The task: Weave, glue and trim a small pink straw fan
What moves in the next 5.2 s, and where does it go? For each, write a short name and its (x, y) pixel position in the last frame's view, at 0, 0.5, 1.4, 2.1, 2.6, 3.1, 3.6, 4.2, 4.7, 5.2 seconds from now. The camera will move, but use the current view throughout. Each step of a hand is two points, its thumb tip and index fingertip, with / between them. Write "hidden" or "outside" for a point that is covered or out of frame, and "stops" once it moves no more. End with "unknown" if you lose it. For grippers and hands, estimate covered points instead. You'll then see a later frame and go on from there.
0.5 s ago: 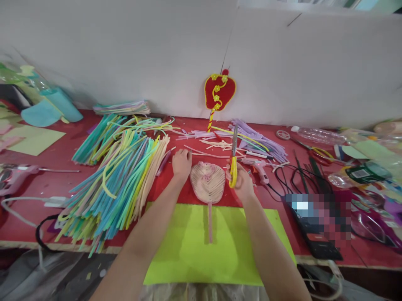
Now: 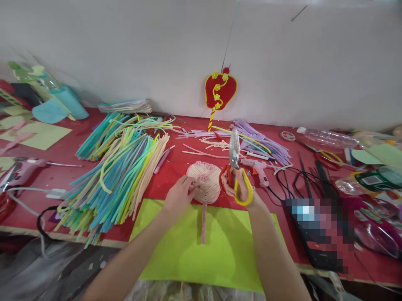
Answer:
scissors with red and yellow handles: (235, 167) (228, 194) (221, 186) (221, 186) (222, 186) (221, 186) (222, 186) (222, 187) (222, 187) (222, 190)
left hand: (195, 187)/(197, 185) (194, 199)/(198, 190) (196, 201)/(201, 192) (197, 201)/(200, 191) (197, 201)/(201, 191) (197, 201)/(201, 191) (197, 201)/(202, 191) (197, 201)/(202, 192) (200, 204)/(200, 205) (196, 200)/(199, 198)
right hand: (237, 169)/(226, 177) (229, 201)/(240, 205) (226, 193)/(236, 195) unknown

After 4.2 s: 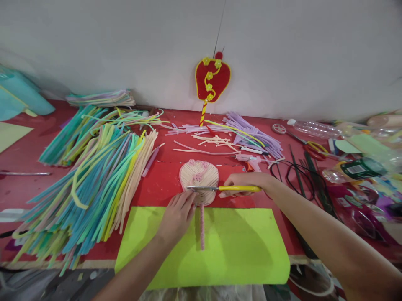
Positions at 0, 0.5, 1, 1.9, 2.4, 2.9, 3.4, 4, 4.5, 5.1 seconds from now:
scissors with red and yellow handles: (219, 188) (219, 189) (219, 191) (224, 209) (221, 205) (227, 207) (250, 190) (250, 189) (232, 193) (219, 198)
left hand: (193, 205)/(197, 194) (196, 209)/(197, 210) (191, 205)/(195, 202) (190, 199)/(190, 198) (187, 193)/(186, 187) (184, 191)/(185, 185) (180, 190)/(177, 180) (182, 193)/(177, 180) (201, 176)/(200, 166) (195, 178)/(196, 184)
right hand: (223, 199)/(234, 200) (223, 199)/(234, 201) (223, 199)/(235, 201) (223, 216)/(239, 227) (222, 215)/(236, 222) (233, 218)/(236, 226) (255, 195)/(240, 213) (268, 190)/(246, 208) (252, 192)/(224, 217) (234, 200)/(217, 219)

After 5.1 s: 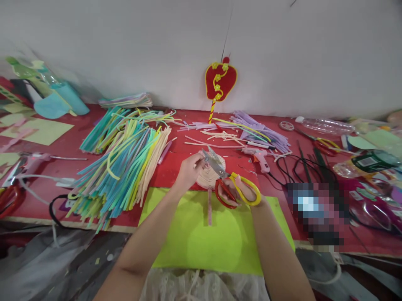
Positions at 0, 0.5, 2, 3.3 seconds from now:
small pink woven fan: (209, 170) (208, 170) (208, 168) (189, 132)
scissors with red and yellow handles: (225, 176) (235, 172) (226, 167) (241, 158)
left hand: (204, 161)/(205, 166) (178, 153)/(182, 147) (199, 157)/(195, 154) (192, 143)/(191, 138)
right hand: (237, 176)/(223, 196) (252, 172)/(229, 191) (235, 162)/(222, 181) (233, 161)/(226, 168)

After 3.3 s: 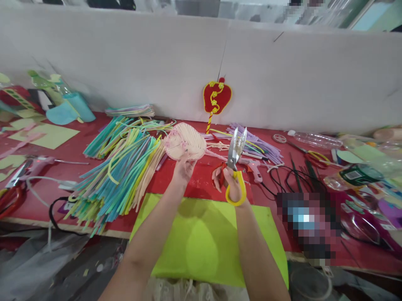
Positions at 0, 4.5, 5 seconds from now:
small pink woven fan: (185, 143) (213, 136) (213, 137)
left hand: (189, 153)/(188, 148) (218, 149)/(214, 142) (218, 148)/(212, 141)

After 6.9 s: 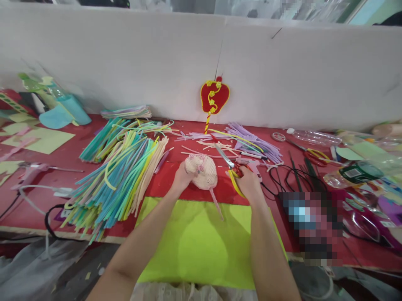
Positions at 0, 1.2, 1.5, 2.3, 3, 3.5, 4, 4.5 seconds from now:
small pink woven fan: (202, 171) (202, 173) (203, 173) (203, 173) (203, 173) (203, 171) (207, 174) (208, 178)
scissors with red and yellow handles: (233, 168) (233, 180) (235, 179) (235, 179) (239, 181) (249, 192) stops
right hand: (228, 174)/(234, 176) (230, 167)/(229, 168) (223, 173)/(226, 169) (228, 173)/(230, 169) (230, 174)/(234, 171) (217, 173)/(216, 173) (228, 165)/(221, 169) (228, 164)/(221, 169)

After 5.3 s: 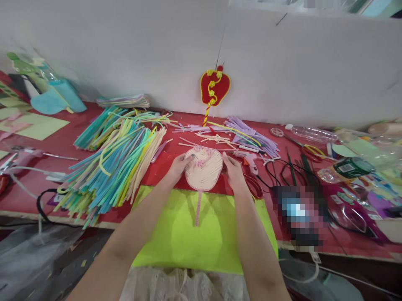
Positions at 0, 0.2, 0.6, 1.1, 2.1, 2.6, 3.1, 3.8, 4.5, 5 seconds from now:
small pink woven fan: (203, 168) (203, 168) (204, 168) (203, 168) (202, 169) (203, 168) (207, 163) (207, 164) (206, 162) (211, 161)
left hand: (195, 157)/(195, 156) (195, 157)/(195, 156) (195, 158)/(194, 155) (194, 158)/(194, 155) (194, 157)/(194, 155) (193, 157)/(193, 154) (200, 162)/(200, 156) (203, 167)/(203, 158) (205, 167)/(203, 157) (203, 162)/(204, 158)
right hand: (224, 154)/(219, 160) (223, 155)/(219, 161) (224, 154)/(220, 162) (223, 156)/(222, 165) (222, 156)/(226, 167) (220, 157)/(221, 165) (225, 156)/(224, 161) (225, 156)/(222, 160) (208, 163)/(208, 156) (211, 161)/(212, 154)

